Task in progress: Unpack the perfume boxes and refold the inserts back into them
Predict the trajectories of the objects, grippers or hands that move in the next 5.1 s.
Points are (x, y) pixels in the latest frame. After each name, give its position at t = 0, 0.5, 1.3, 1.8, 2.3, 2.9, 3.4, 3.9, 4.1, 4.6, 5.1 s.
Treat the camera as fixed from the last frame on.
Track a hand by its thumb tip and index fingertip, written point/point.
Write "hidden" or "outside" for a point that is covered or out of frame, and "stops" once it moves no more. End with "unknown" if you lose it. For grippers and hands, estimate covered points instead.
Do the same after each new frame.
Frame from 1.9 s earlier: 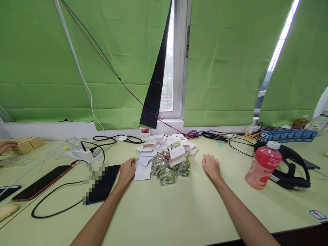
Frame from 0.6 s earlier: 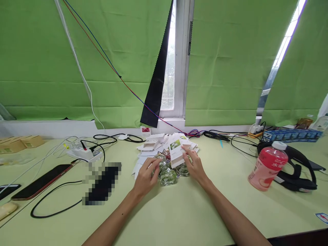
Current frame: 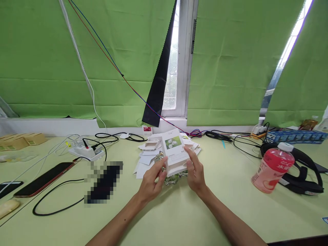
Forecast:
white perfume box with green flower picture: (175, 151) (171, 152) (168, 153) (168, 153) (169, 153) (169, 152) (168, 150) stops
left hand: (163, 172)/(166, 158) (160, 170)/(165, 156) (156, 164)/(159, 154) (161, 164)/(162, 156) (161, 168)/(163, 156) (166, 170)/(163, 156) (163, 166)/(161, 155) (164, 169)/(163, 156) (164, 168)/(163, 156) (163, 167)/(163, 155) (163, 166)/(163, 155)
right hand: (189, 160)/(184, 147) (185, 159)/(179, 150) (176, 165)/(175, 151) (176, 165)/(175, 151) (177, 163)/(176, 151) (179, 161)/(176, 150) (177, 165)/(174, 150) stops

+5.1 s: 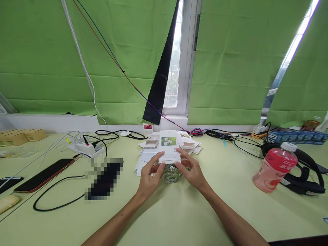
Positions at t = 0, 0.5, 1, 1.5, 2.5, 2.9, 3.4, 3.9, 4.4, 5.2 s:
white perfume box with green flower picture: (169, 148) (169, 150) (169, 151) (170, 151) (170, 153) (169, 149) (164, 154) (176, 168) (179, 179) (179, 178)
left hand: (164, 164)/(164, 153) (164, 163)/(164, 154) (164, 163)/(164, 155) (163, 164)/(164, 156) (161, 164)/(164, 156) (160, 162)/(158, 151) (158, 160)/(155, 150) (170, 172)/(164, 156) (174, 183)/(171, 163) (152, 157)/(149, 152)
right hand: (177, 163)/(175, 149) (177, 162)/(175, 151) (177, 163)/(175, 152) (177, 163)/(175, 153) (181, 159)/(176, 153) (180, 161)/(177, 149) (174, 173)/(180, 147) (181, 163)/(182, 152) (184, 166)/(179, 160) (196, 154)/(182, 157)

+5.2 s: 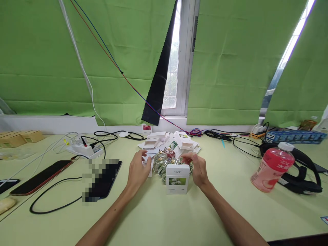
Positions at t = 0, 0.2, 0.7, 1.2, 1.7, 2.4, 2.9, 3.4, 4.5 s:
plain white cardboard insert: (146, 169) (146, 169) (146, 168) (147, 167) (142, 171) (145, 153) (171, 147) (172, 148) (175, 149)
left hand: (150, 158)/(148, 153) (150, 167)/(142, 155) (152, 171)/(143, 155) (147, 176)/(146, 157) (137, 183)/(141, 161) (144, 165)/(142, 142) (166, 160)/(165, 139) (166, 163)/(166, 144) (164, 162)/(167, 147)
right hand: (195, 155)/(181, 158) (195, 154)/(181, 158) (193, 154)/(180, 159) (192, 154)/(180, 160) (191, 153)/(180, 159) (191, 153)/(180, 160) (187, 152)/(183, 147) (184, 153)/(192, 138) (183, 154)/(186, 144)

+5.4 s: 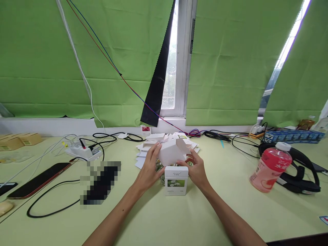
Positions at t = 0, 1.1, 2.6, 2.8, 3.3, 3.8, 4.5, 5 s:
left hand: (165, 164)/(162, 144) (163, 163)/(163, 146) (161, 165)/(168, 149) (161, 164)/(168, 149) (161, 164)/(168, 149) (158, 161)/(166, 148) (156, 159)/(166, 148) (158, 155)/(155, 143)
right hand: (179, 161)/(181, 150) (183, 155)/(181, 149) (185, 156)/(178, 150) (185, 156)/(178, 150) (188, 154)/(178, 150) (189, 149)/(178, 151) (178, 147)/(173, 159) (184, 150)/(178, 146)

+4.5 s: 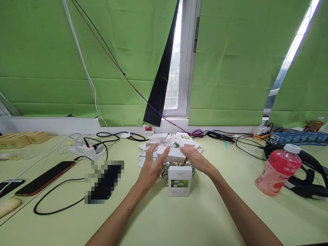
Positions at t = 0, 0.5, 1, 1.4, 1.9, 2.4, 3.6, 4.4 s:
left hand: (159, 159)/(169, 148) (162, 155)/(158, 143) (161, 152)/(163, 146) (163, 153)/(164, 145) (164, 154)/(164, 143) (164, 153)/(163, 143) (166, 155)/(165, 144) (165, 156)/(165, 146)
right hand: (182, 147)/(177, 159) (188, 150)/(182, 147) (182, 160)/(180, 147) (182, 160)/(182, 145) (180, 167)/(179, 146) (179, 168)/(178, 149) (191, 154)/(182, 144) (190, 153)/(182, 145)

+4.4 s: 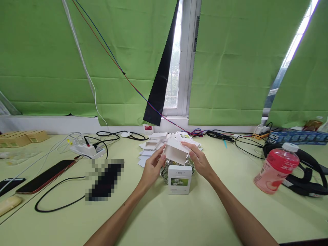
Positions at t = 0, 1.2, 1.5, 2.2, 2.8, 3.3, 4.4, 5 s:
right hand: (189, 152)/(182, 144) (184, 157)/(179, 147) (181, 160)/(178, 147) stops

